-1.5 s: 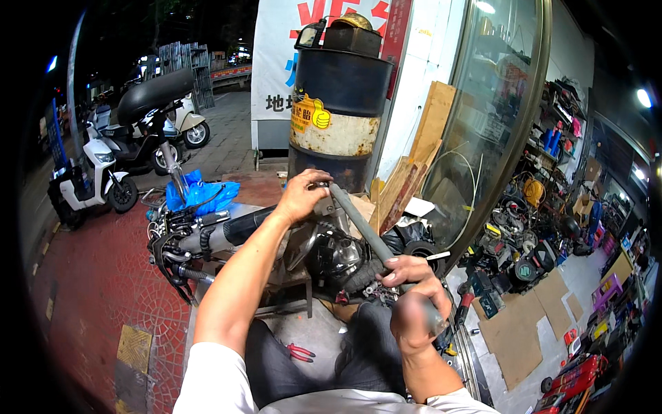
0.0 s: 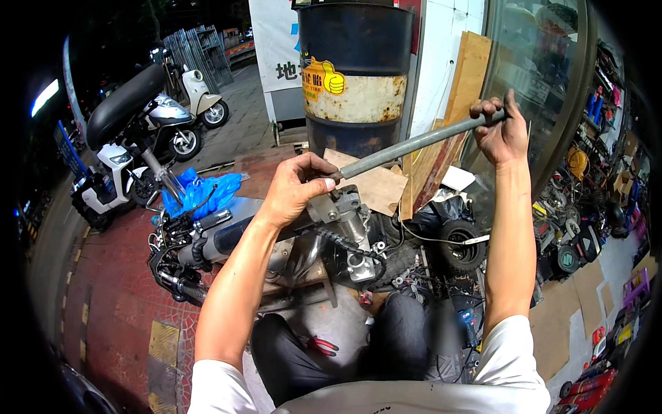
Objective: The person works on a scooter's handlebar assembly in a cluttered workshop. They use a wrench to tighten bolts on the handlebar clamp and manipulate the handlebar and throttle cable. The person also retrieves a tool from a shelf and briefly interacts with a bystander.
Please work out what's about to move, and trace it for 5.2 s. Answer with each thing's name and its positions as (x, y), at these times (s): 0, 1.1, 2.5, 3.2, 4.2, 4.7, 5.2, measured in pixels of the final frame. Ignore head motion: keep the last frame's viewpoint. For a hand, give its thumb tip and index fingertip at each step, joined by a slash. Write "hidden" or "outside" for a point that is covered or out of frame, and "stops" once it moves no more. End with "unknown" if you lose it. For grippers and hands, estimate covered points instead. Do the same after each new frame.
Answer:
long grey metal pipe: (426, 140) (429, 143) (372, 134) (388, 122) (464, 146) (471, 157) (460, 234)
dark L-shaped hex wrench: (334, 176) (335, 174) (329, 179) (333, 171) (364, 163) (372, 159) (345, 184)
left hand: (334, 185)/(333, 172) (328, 183)/(327, 172) (330, 182)/(324, 173) (331, 184)/(326, 174) (383, 203)/(379, 202) (394, 197)/(391, 194) (413, 196)/(417, 182)
right hand: (513, 91)/(500, 106) (521, 94)/(510, 106) (408, 71)/(406, 77) (438, 77)/(428, 78) (553, 125)/(544, 131) (583, 155)/(574, 173) (594, 329)/(566, 331)

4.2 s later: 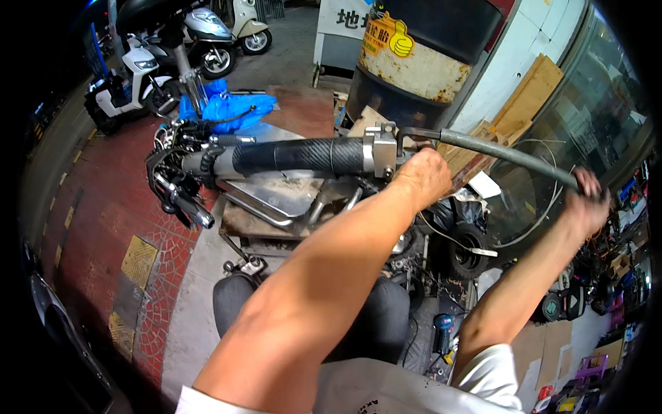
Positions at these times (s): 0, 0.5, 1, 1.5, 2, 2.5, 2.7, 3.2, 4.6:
long grey metal pipe: (520, 158) (530, 173) (527, 244) (527, 248) (515, 261) (450, 281) (387, 297) (340, 338) (542, 181)
dark L-shaped hex wrench: (418, 132) (433, 131) (427, 142) (403, 137) (423, 149) (390, 139) (353, 144) (313, 158) (428, 132)
left hand: (431, 180)/(425, 177) (441, 178)/(438, 174) (465, 184)/(473, 172) (162, 134)/(155, 134) (161, 142)/(170, 150) (157, 144)/(171, 150) (164, 145)/(177, 151) (197, 107)/(197, 96) (416, 135)/(421, 122)
right hand: (605, 182)/(596, 183) (623, 223)/(611, 235) (595, 378)/(575, 372) unknown

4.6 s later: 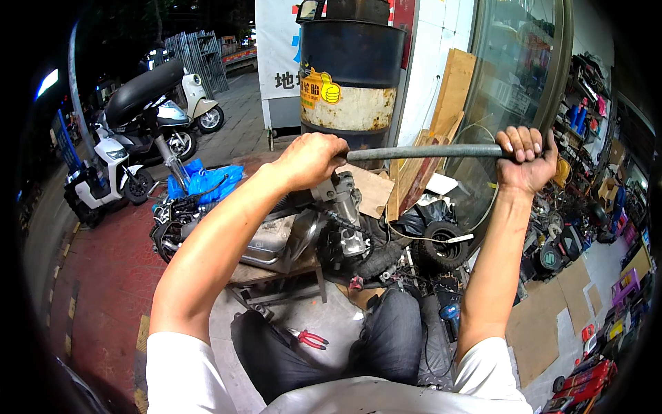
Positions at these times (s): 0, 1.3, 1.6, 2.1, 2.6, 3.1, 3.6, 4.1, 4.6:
long grey metal pipe: (443, 151) (396, 121) (396, 121) (413, 126) (439, 154) (429, 136) (439, 166) (433, 166) (436, 159)
left hand: (341, 162)/(342, 152) (341, 153)/(330, 149) (342, 155)/(330, 152) (339, 158)/(329, 154) (336, 167)/(332, 161) (339, 161)/(333, 157) stops
right hand: (552, 129)/(541, 152) (452, 71)/(447, 84) (456, 71)/(449, 81) (486, 86)/(480, 90) (542, 144)/(533, 131) (517, 111)/(512, 111) (553, 172)/(546, 157) (548, 164)/(538, 156) (544, 148)/(535, 153)

